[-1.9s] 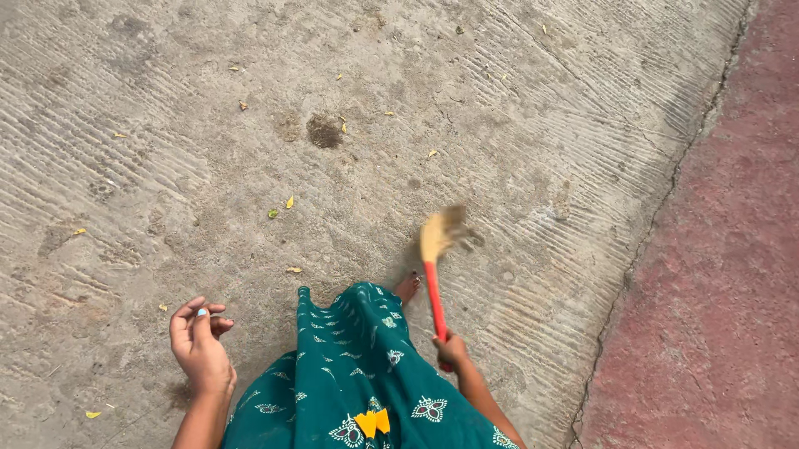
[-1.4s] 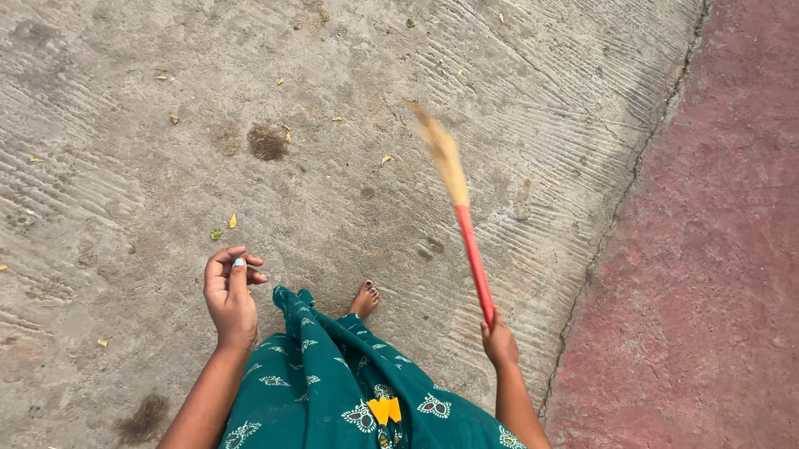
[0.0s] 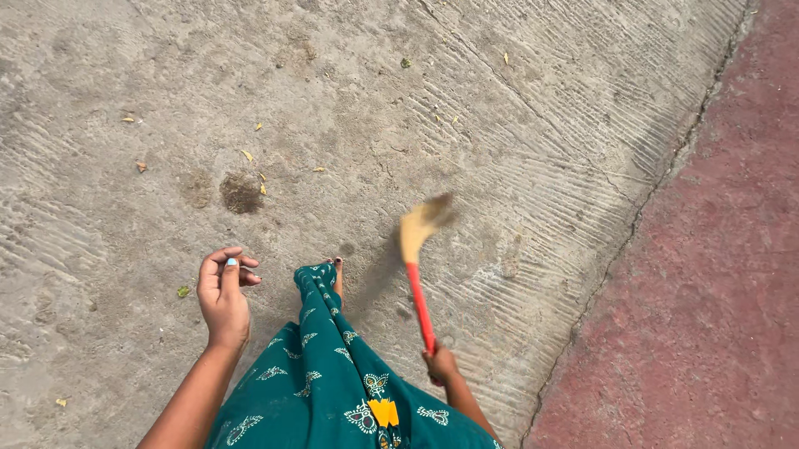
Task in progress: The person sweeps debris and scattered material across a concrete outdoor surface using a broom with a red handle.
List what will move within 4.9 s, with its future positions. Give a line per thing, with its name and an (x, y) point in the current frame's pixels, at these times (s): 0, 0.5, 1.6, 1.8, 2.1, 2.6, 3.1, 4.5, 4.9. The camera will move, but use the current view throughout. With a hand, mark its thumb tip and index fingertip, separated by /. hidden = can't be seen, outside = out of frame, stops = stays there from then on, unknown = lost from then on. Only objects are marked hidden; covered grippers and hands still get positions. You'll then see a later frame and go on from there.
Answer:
grass broom with red handle: (413, 272) (480, 209) (629, 136) (570, 137) (447, 125) (649, 78) (472, 29) outside outside
left hand: (232, 261)/(238, 251) (281, 172)/(287, 163) (444, 47)/(447, 41) (451, 51)/(454, 44) (469, 35)/(471, 29) outside outside outside outside
right hand: (421, 344)/(424, 333) (501, 317)/(517, 294) (593, 184)/(595, 190) (553, 188)/(561, 191) (526, 172)/(517, 156) (620, 115)/(617, 126) (551, 85)/(543, 73) outside outside

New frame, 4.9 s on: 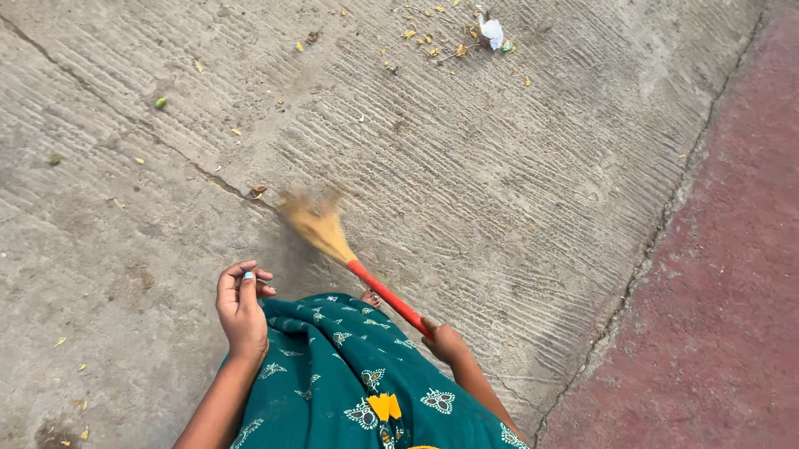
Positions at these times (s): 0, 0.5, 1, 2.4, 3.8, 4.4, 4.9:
grass broom with red handle: (356, 267) (550, 196) (383, 176) outside (581, 7) outside outside
crumpled white paper scrap: (492, 32) (492, 32) (492, 32) (492, 32) (423, 47) (261, 87) (206, 132)
cluster of dry yellow leaves and twigs: (437, 45) (437, 45) (437, 45) (437, 45) (437, 45) outside (245, 93)
left hand: (249, 274)/(254, 264) (335, 178)/(341, 171) (372, 81)/(377, 76) (430, 12)/(421, 5) outside outside outside
right hand: (420, 338)/(422, 314) (535, 281)/(553, 274) (451, 231)/(449, 213) (594, 75)/(604, 62) (587, 53)/(590, 53) outside outside

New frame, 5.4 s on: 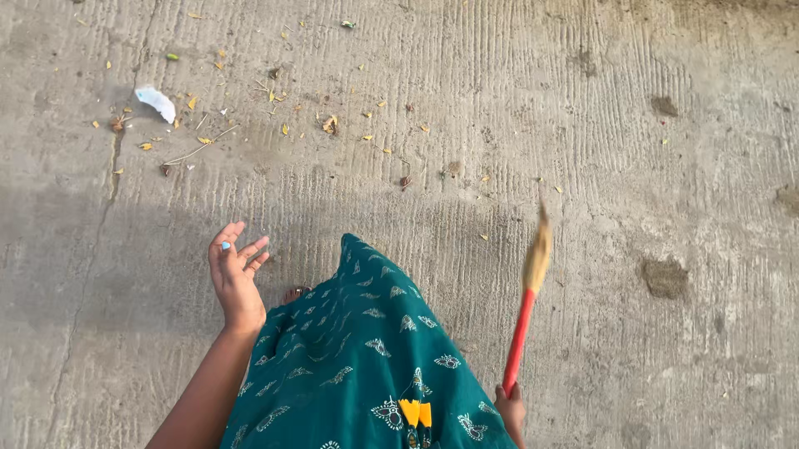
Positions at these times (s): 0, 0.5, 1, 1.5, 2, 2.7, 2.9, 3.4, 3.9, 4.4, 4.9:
grass broom with red handle: (527, 299) (414, 257) (535, 221) (405, 164) (516, 143) outside outside outside outside (318, 61) (451, 122)
left hand: (227, 244)/(234, 226) (244, 255)/(247, 242) (278, 174)/(276, 169) (267, 93)/(268, 90) (200, 98)/(196, 92) (183, 54)/(177, 50) (209, 14)/(203, 11) (266, 92)/(256, 93) (418, 141)/(408, 146) (451, 97)/(440, 110) (461, 73)/(465, 82)
right hand: (498, 373)/(513, 367) (436, 333)/(440, 310) (522, 302)/(537, 296) (427, 231)/(435, 222) (486, 184)/(490, 191) (407, 46)/(409, 47) (419, 31)/(422, 32) outside outside (425, 48)/(396, 52) outside

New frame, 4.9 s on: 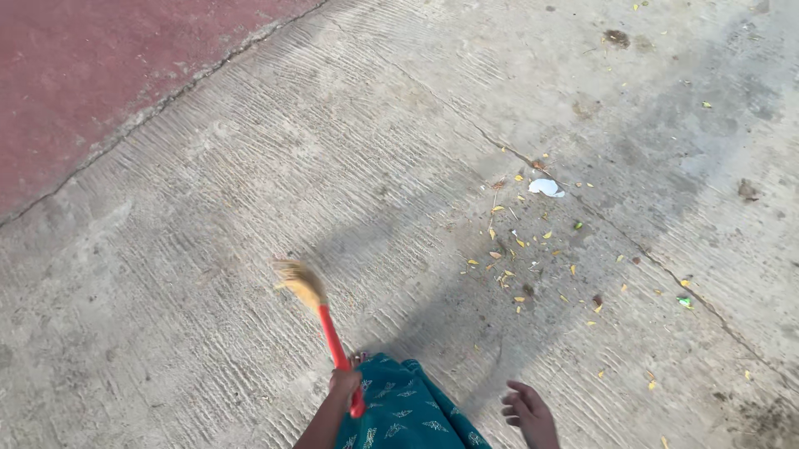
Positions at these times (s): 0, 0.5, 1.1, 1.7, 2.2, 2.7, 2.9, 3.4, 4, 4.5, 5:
grass broom with red handle: (326, 317) (531, 418) (424, 345) (452, 273) (490, 309) (454, 207) (402, 203) (569, 293) (440, 196) (617, 261) (468, 160)
cluster of dry yellow leaves and twigs: (514, 247) (514, 247) (514, 247) (514, 247) (514, 247) (514, 247) (514, 247) (616, 225) (677, 249) (694, 253) (709, 213)
left hand: (361, 367)/(354, 370) (456, 432)/(451, 425) (408, 392)/(399, 396) (408, 381)/(400, 362) (453, 369)/(451, 368) (406, 296)/(401, 283) (418, 277)/(403, 269) (505, 302)/(505, 300) (447, 250)/(436, 250) (529, 273)/(532, 271) (474, 211)/(462, 209)
right hand: (510, 391)/(506, 376) (642, 442)/(633, 428) outside (650, 439)/(641, 429) (654, 424)/(646, 415) (660, 347)/(652, 343) (659, 349)/(651, 342) (655, 312)/(648, 305) (674, 326)/(668, 320) (679, 286)/(672, 281) (690, 236)/(684, 233)

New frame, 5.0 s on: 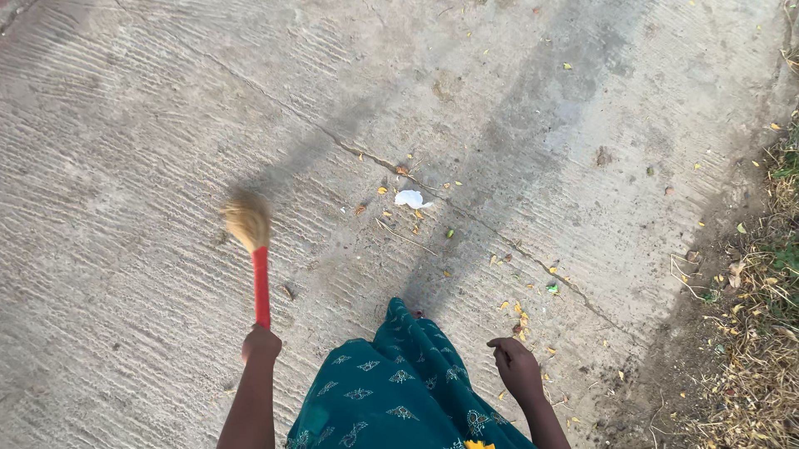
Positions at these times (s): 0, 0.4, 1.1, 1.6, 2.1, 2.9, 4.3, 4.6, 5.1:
grass broom with red handle: (260, 258) (455, 317) (314, 216) (413, 206) (303, 152) (284, 72) (465, 100) (451, 13) (471, 45)
crumpled white paper scrap: (411, 200) (411, 200) (411, 200) (533, 163) (550, 205) (550, 205) (550, 205) (612, 27) (588, 49)
cluster of dry yellow leaves and twigs: (517, 318) (531, 287) (543, 270) (519, 186) (519, 142) (519, 142) hidden hidden hidden
left hand: (274, 332)/(261, 327) (396, 330)/(395, 333) (325, 285)/(317, 285) (319, 249)/(329, 240) (292, 216)/(280, 212) (300, 149)/(288, 148) (436, 118)/(431, 119) (388, 71)/(388, 56) (440, 75)/(436, 77)
right hand: (498, 352)/(493, 346) (536, 315)/(531, 310) (525, 275)/(519, 272) (520, 223)/(513, 221) (508, 227)/(502, 224) (497, 180)/(492, 178) (600, 113)/(594, 112) (593, 89)/(586, 90) (603, 90)/(597, 90)

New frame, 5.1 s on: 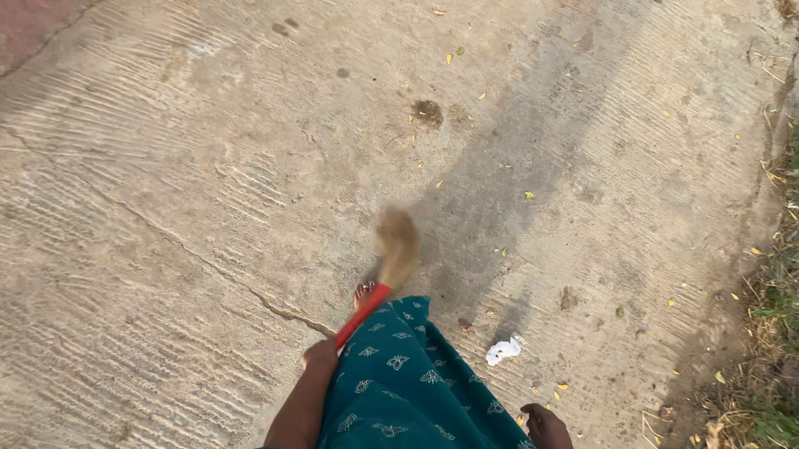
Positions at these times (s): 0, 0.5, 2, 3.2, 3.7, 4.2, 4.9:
grass broom with red handle: (380, 293) (375, 193) (419, 147) (492, 102) outside (495, 65) outside
left hand: (336, 347)/(335, 339) (309, 279)/(302, 268) (389, 174)/(386, 190) (431, 117)/(435, 114) (375, 39)/(360, 38) (439, 64)/(444, 66) (407, 18)/(398, 14)
right hand: (523, 407)/(518, 399) (508, 311)/(503, 304) (528, 208)/(523, 208) (571, 175)/(566, 176) (550, 82)/(546, 84) (553, 110)/(548, 115) (542, 56)/(541, 60)

